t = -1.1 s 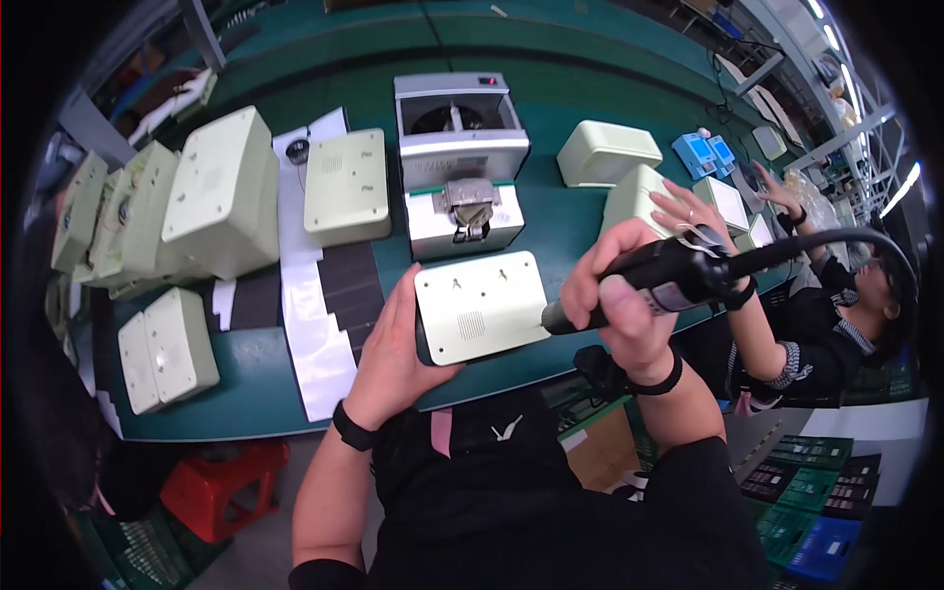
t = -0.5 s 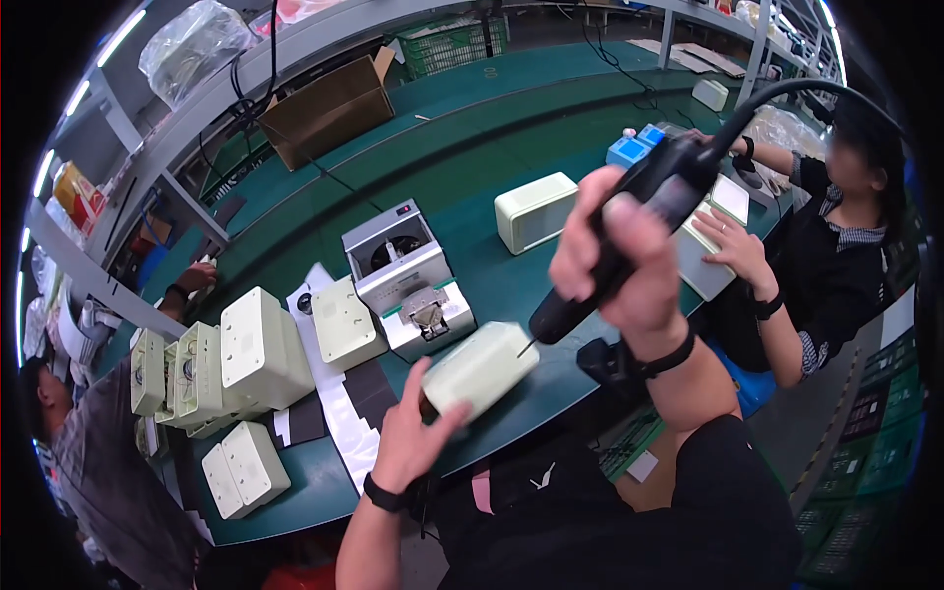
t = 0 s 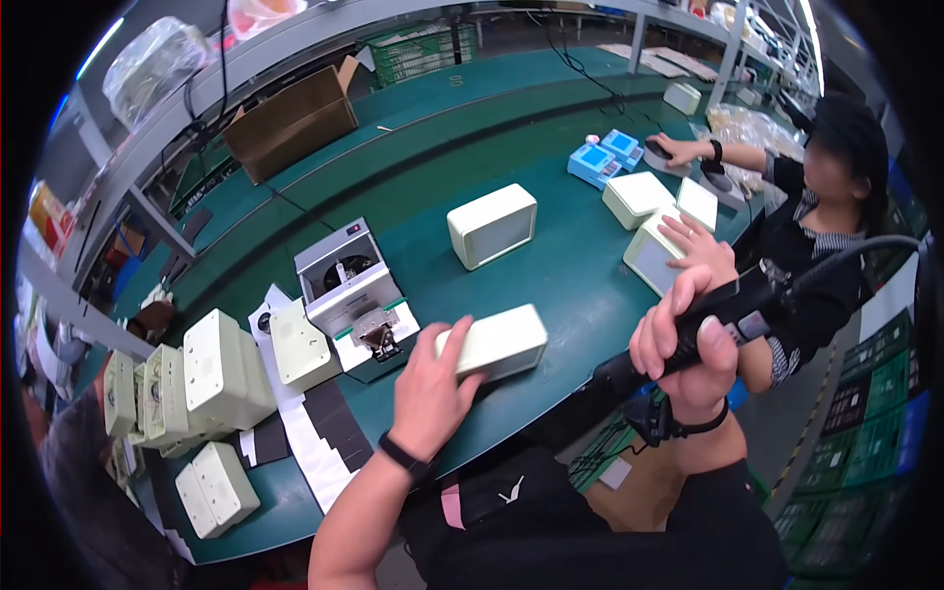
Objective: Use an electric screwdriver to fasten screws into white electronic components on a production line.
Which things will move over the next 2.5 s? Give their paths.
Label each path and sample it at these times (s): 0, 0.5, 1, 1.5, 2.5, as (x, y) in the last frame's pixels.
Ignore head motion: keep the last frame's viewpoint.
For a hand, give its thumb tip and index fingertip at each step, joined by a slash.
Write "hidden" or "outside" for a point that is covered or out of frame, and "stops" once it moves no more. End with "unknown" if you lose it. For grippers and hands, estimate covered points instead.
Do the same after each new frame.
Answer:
black electric screwdriver: (701, 327) (657, 372) (523, 386) (495, 326) (385, 272)
white plastic speaker box: (494, 344) (502, 255) (502, 255) (502, 255) hidden
white plastic speaker box: (215, 361) (215, 361) (209, 368) (410, 434) hidden
left hand: (482, 373)/(467, 319) (411, 344)/(351, 305) (251, 392)/(201, 383) (410, 484)/(382, 440) unknown
right hand: (711, 323)/(679, 300) (652, 391)/(637, 339) (507, 406)/(508, 359) (464, 330)/(477, 294) (352, 279)/(361, 272)

